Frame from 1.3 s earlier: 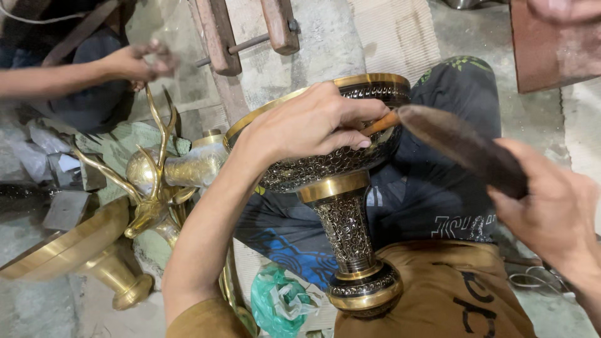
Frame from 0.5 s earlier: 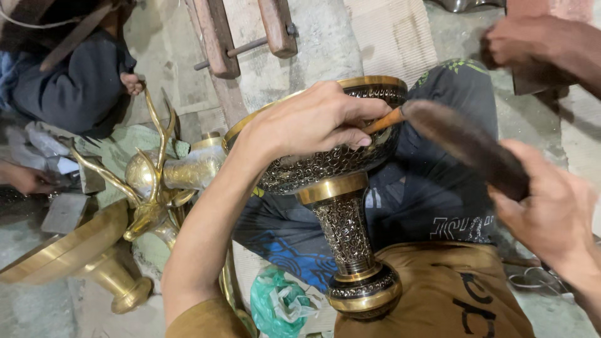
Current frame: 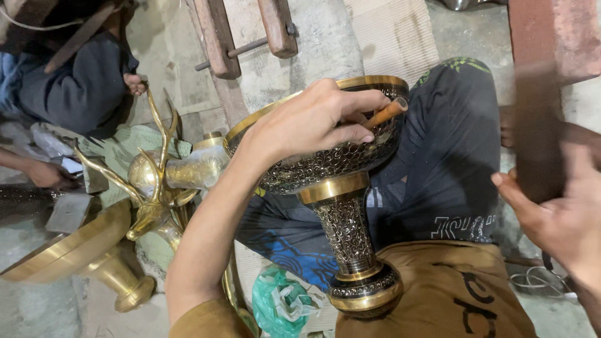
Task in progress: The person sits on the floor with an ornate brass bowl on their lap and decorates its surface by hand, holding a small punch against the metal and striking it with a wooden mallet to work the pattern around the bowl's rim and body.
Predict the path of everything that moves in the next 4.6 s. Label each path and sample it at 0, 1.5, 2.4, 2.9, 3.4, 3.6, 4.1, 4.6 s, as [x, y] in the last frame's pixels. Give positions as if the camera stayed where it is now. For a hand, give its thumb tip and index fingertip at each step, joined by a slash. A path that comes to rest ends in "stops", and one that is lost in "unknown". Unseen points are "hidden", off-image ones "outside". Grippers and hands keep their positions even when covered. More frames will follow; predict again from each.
dark wooden mallet: [537, 131] [494, 142] [474, 147] [535, 134] [464, 149] [446, 149] [502, 127] [468, 141]
small orange-handled punch: [384, 115] [389, 116] [390, 116] [392, 105] stops
left hand: [371, 139]/[382, 108] [373, 138]/[389, 111] [377, 137]/[397, 110] [377, 130]/[397, 97] [378, 133]/[391, 104] [378, 128]/[396, 98] [377, 128]/[387, 103] [378, 129]/[390, 103]
right hand: [497, 177]/[523, 165] [480, 179]/[517, 141] [481, 187]/[504, 154] [487, 179]/[512, 166] [472, 188]/[485, 151] [465, 188]/[471, 147] [476, 169]/[508, 144] [483, 175]/[497, 144]

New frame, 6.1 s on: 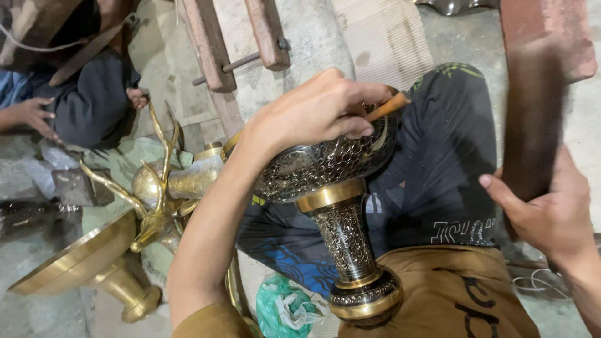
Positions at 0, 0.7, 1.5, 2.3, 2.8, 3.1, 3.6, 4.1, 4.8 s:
dark wooden mallet: [533, 122] [445, 151] [480, 87] [495, 58] [458, 99] [586, 88] [430, 137] [440, 111] [470, 87]
small orange-handled punch: [387, 108] [366, 107] [356, 102] [357, 102] [358, 99] [356, 100] [343, 127] [342, 126] [346, 122]
left hand: [373, 128]/[381, 106] [370, 126]/[371, 89] [361, 123]/[352, 95] [363, 123]/[356, 93] [365, 121]/[360, 87] [363, 121]/[356, 85] [353, 144]/[344, 115] [353, 140]/[342, 111] [354, 141]/[346, 106]
right hand: [486, 176]/[515, 155] [465, 191]/[469, 148] [500, 126]/[498, 71] [500, 123]/[514, 61] [519, 139]/[501, 93] [516, 118]/[510, 70] [487, 176]/[467, 133] [516, 136]/[486, 90] [502, 132]/[504, 75]

